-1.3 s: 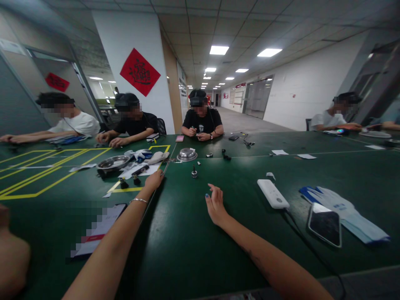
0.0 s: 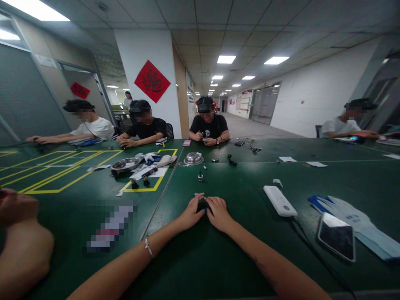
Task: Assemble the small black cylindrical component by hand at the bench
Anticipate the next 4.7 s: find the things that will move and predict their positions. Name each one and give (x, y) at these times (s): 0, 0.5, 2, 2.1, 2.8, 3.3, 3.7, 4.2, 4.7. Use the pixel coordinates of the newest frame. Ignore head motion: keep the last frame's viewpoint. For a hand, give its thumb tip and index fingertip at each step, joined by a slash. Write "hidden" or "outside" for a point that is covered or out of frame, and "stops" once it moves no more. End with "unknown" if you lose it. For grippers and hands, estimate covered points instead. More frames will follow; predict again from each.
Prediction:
left hand: (202, 211)/(205, 194) (202, 211)/(204, 196) (202, 211)/(206, 194) (202, 213)/(206, 195) (203, 215)/(210, 203) (203, 215)/(210, 205) (203, 215)/(211, 204) (203, 215)/(211, 205) (199, 210)/(206, 199)
right hand: (208, 209)/(203, 199) (208, 210)/(203, 202) (208, 210)/(205, 197) (207, 211)/(205, 198) (208, 211)/(205, 207) stops

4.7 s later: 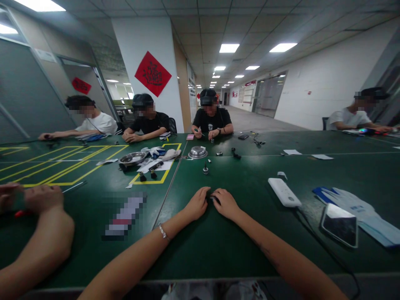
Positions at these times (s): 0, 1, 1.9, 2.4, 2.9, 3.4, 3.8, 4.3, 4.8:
small black cylindrical component: (209, 196) (207, 198) (207, 196) (207, 197) (211, 195) (179, 181) (160, 172) stops
left hand: (205, 201)/(211, 191) (209, 203)/(209, 187) (209, 204)/(210, 186) (210, 203)/(210, 186) (213, 199)/(216, 192) (171, 170)/(171, 168) (154, 166)/(147, 159) (147, 176)/(147, 176) (150, 178)/(150, 177)
right hand: (214, 200)/(211, 197) (214, 196)/(212, 193) (213, 198)/(207, 190) (211, 198)/(208, 193) (221, 190)/(220, 180) (220, 191)/(216, 184) (218, 192)/(215, 187) (219, 192)/(215, 187) (216, 197)/(212, 194)

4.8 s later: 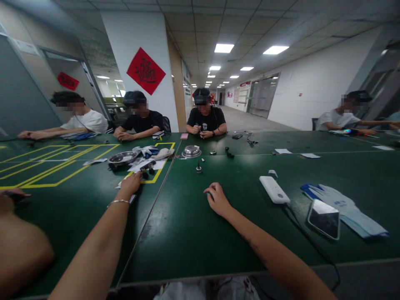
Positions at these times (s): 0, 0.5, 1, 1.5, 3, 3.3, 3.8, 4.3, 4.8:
small black cylindrical component: (140, 176) (149, 177) (181, 187) hidden (196, 205) (196, 202) (196, 204) (194, 196) (193, 197)
left hand: (141, 178)/(141, 177) (150, 181)/(149, 179) (182, 188)/(181, 175) (185, 182)/(181, 177) (194, 218)/(198, 192) (196, 213)/(197, 189) (198, 211)/(199, 190) (194, 203)/(195, 188) (193, 203)/(197, 194)
right hand: (208, 195)/(204, 193) (208, 197)/(204, 195) (207, 198)/(203, 195) (207, 198)/(203, 195) (205, 205)/(198, 197) (204, 206)/(197, 195) (203, 206)/(200, 201) (208, 192)/(208, 198) (207, 192)/(205, 194)

